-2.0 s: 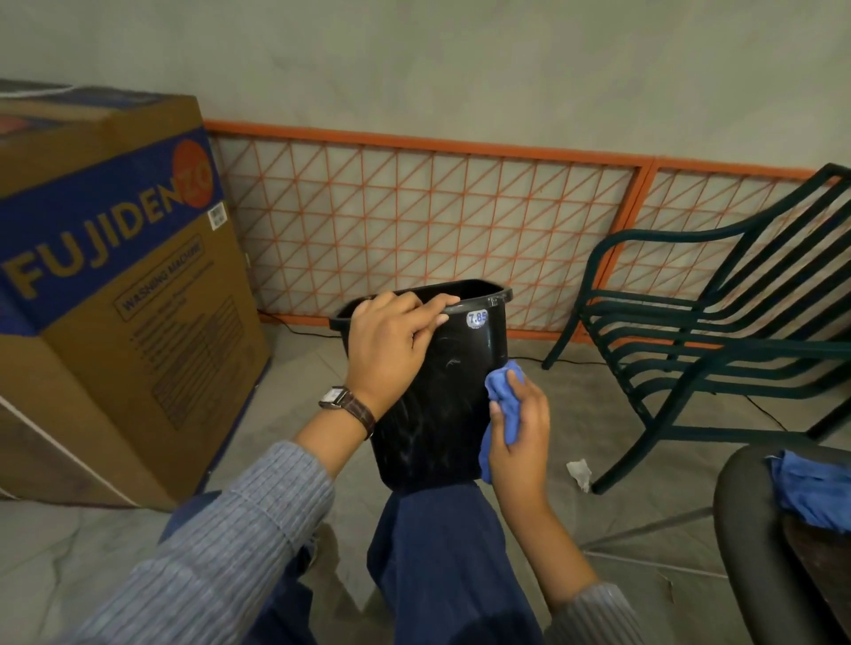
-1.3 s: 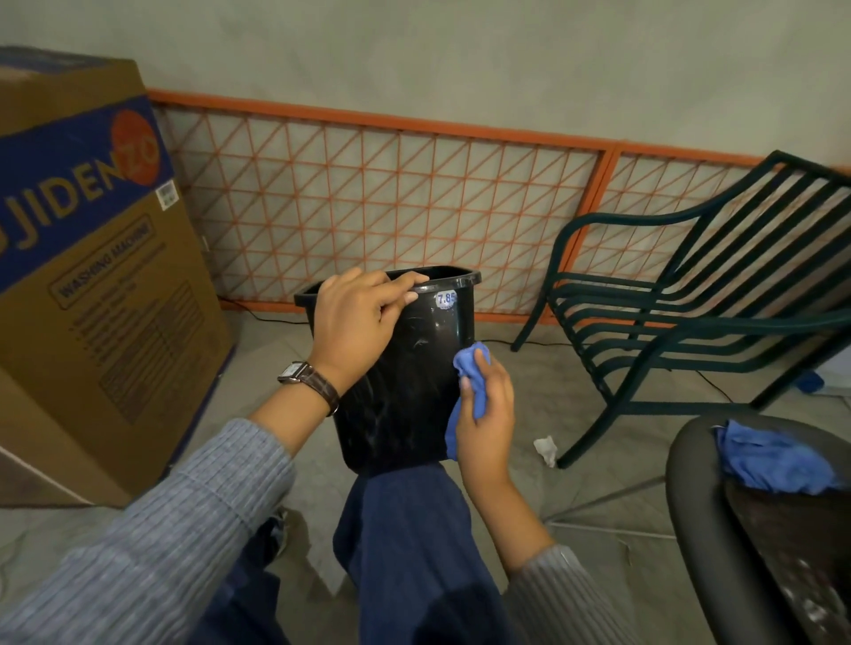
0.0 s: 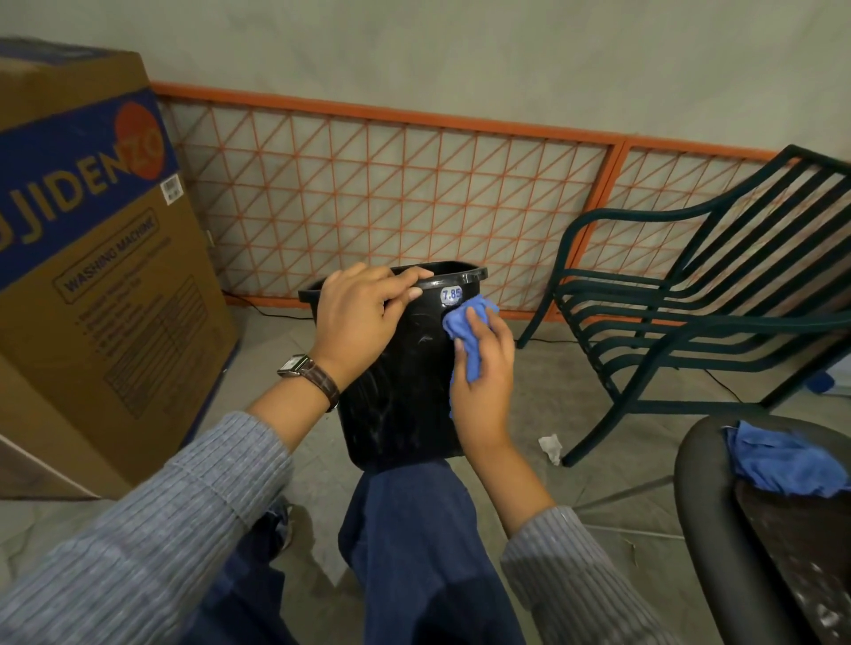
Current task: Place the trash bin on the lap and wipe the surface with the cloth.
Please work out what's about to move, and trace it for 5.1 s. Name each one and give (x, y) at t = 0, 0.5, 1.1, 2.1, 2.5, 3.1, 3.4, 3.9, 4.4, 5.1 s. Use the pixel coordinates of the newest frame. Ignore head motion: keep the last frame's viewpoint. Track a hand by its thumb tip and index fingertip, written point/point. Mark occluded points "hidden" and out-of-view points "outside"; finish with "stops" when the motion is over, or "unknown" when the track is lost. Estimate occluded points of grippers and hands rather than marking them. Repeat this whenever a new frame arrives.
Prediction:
blue cloth: (469, 335) (453, 334) (462, 335) (470, 334) (494, 328) (476, 295) (477, 318) (446, 322) (444, 346) (442, 355)
left hand: (415, 282)/(426, 267) (409, 283)/(419, 266) (420, 285)/(431, 267) (387, 281)/(397, 269) (393, 284)/(402, 269) (408, 283)/(414, 267) (415, 283)/(421, 270) (408, 279)/(414, 269) (401, 279)/(405, 267) (399, 280)/(405, 268)
right hand: (458, 343)/(466, 311) (439, 355)/(431, 322) (459, 354)/(447, 326) (462, 337)/(470, 296) (502, 311)/(516, 290) (458, 303)/(470, 270) (465, 327)/(473, 298) (431, 340)/(421, 308) (431, 368)/(415, 343) (422, 377)/(410, 360)

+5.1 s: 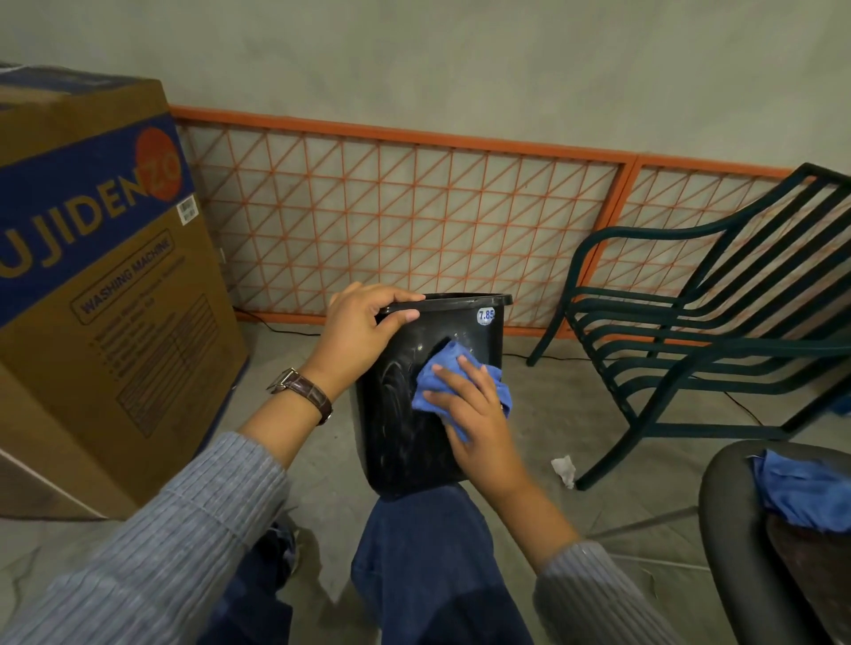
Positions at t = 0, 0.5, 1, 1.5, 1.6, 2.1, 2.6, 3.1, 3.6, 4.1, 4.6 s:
blue cloth: (459, 384) (475, 386) (474, 384) (457, 409) (466, 417) (484, 405) (501, 428) (478, 430) (466, 448) (478, 435) (473, 420)
right hand: (439, 406)/(427, 389) (457, 405)/(444, 387) (455, 403)/(445, 382) (437, 435)/(422, 420) (452, 444)/(435, 433) (466, 425)/(453, 417) (494, 458)/(469, 449) (466, 457)/(447, 446) (455, 477)/(428, 455) (463, 461)/(442, 440) (458, 440)/(438, 422)

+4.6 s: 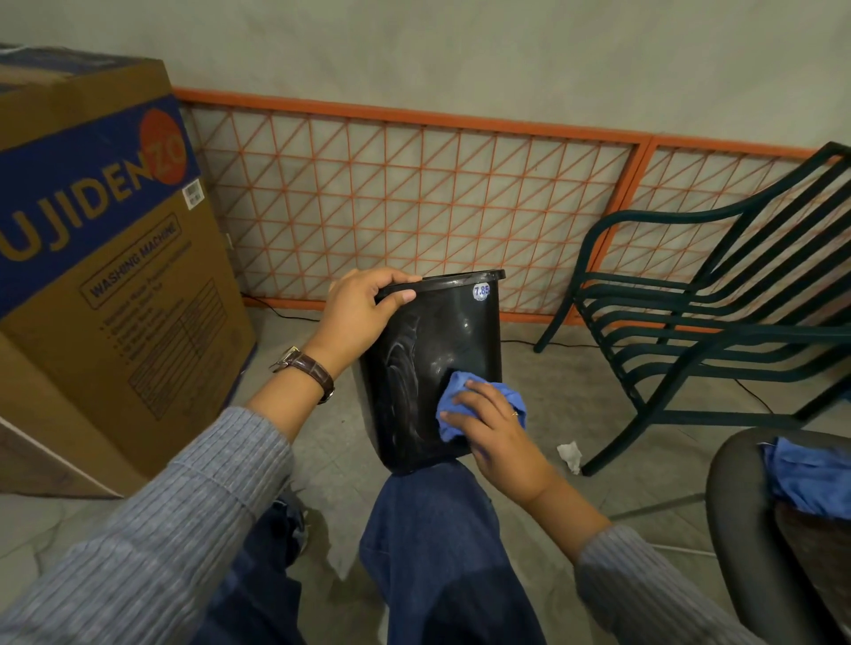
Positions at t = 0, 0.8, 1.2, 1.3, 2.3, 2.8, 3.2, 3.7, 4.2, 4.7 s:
blue cloth: (479, 404) (468, 361) (472, 358) (475, 338) (442, 359) (455, 358) (466, 376) (464, 386) (462, 426) (478, 415)
right hand: (464, 423)/(444, 406) (461, 382)/(455, 349) (463, 372)/(472, 335) (462, 344)/(474, 313) (430, 380)/(420, 343) (442, 375)/(434, 341) (453, 394)/(442, 366) (450, 402)/(441, 365) (453, 446)/(428, 420) (469, 437)/(444, 418)

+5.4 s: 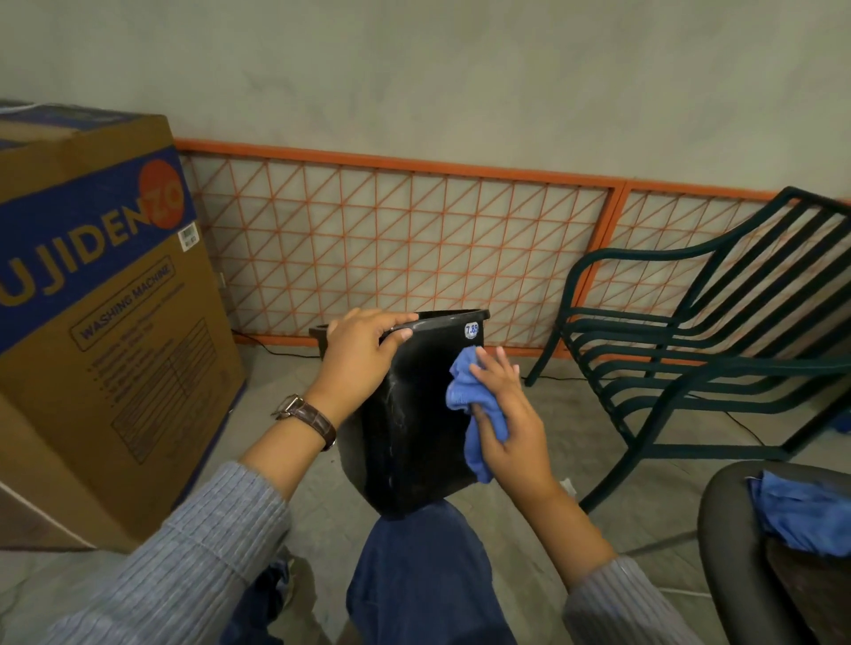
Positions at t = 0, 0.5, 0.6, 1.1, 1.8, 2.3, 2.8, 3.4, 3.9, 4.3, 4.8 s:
black trash bin: (408, 411) (401, 421) (402, 418) (392, 416) (393, 411) (393, 409) (396, 409) (393, 410) stops
blue cloth: (473, 404) (479, 405) (480, 404) (531, 444) (469, 389) (467, 381) (462, 370) (462, 371) (448, 387) (448, 394) (454, 411)
left hand: (406, 325)/(416, 308) (399, 347)/(417, 320) (381, 349)/(404, 322) (385, 333)/(405, 316) (403, 333)/(420, 324) (403, 334)/(418, 320) (415, 333)/(430, 320) (411, 330)/(426, 320) (403, 328)/(417, 318) (409, 329)/(424, 316) (402, 328)/(416, 317)
right hand: (474, 397)/(468, 359) (464, 386)/(458, 374) (464, 384)/(458, 372) (500, 426)/(496, 385) (457, 392)/(485, 357) (459, 378)/(477, 347) (453, 373)/(457, 342) (464, 369)/(450, 341) (440, 390)/(427, 365) (439, 402)/(427, 377) (452, 410)/(434, 394)

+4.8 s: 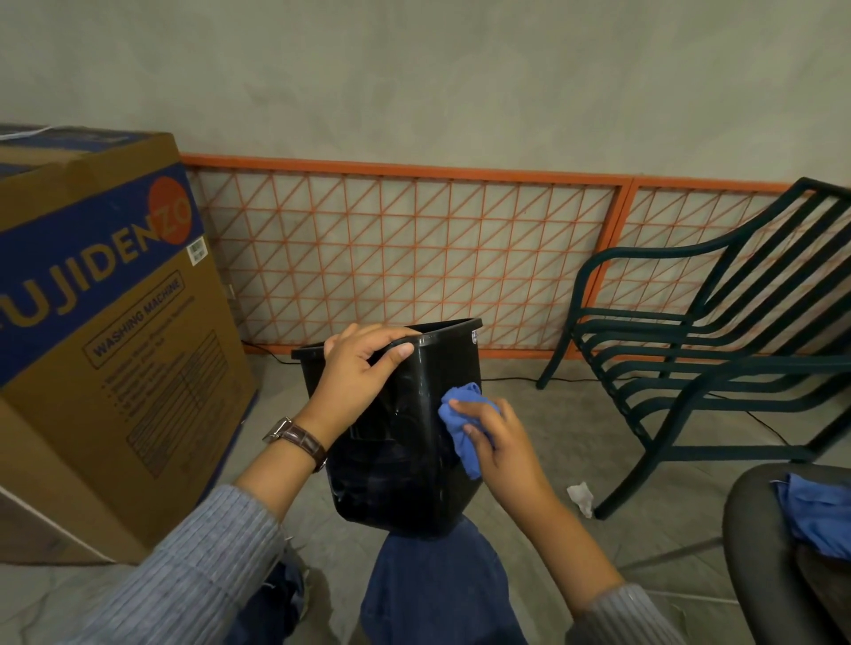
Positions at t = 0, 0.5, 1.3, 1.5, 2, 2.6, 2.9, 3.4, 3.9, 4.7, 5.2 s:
blue cloth: (465, 423) (467, 433) (462, 442) (471, 447) (459, 459) (474, 471) (466, 483) (474, 485) (461, 481) (462, 463) (441, 422)
left hand: (410, 340)/(424, 329) (427, 338)/(436, 327) (415, 334)/(428, 324) (417, 335)/(429, 325) (404, 335)/(416, 328) (411, 337)/(422, 328) (404, 333)/(416, 327) (409, 335)/(422, 328) (390, 334)/(401, 327) (397, 335)/(408, 327) (399, 336)/(410, 329)
right hand: (464, 422)/(445, 405) (466, 425)/(454, 403) (456, 449)/(439, 431) (471, 444)/(453, 429) (454, 465)/(437, 441) (471, 473)/(452, 460) (465, 496)/(446, 480) (472, 489)/(457, 479) (461, 496)/(445, 483) (463, 462)/(447, 449) (438, 425)/(424, 405)

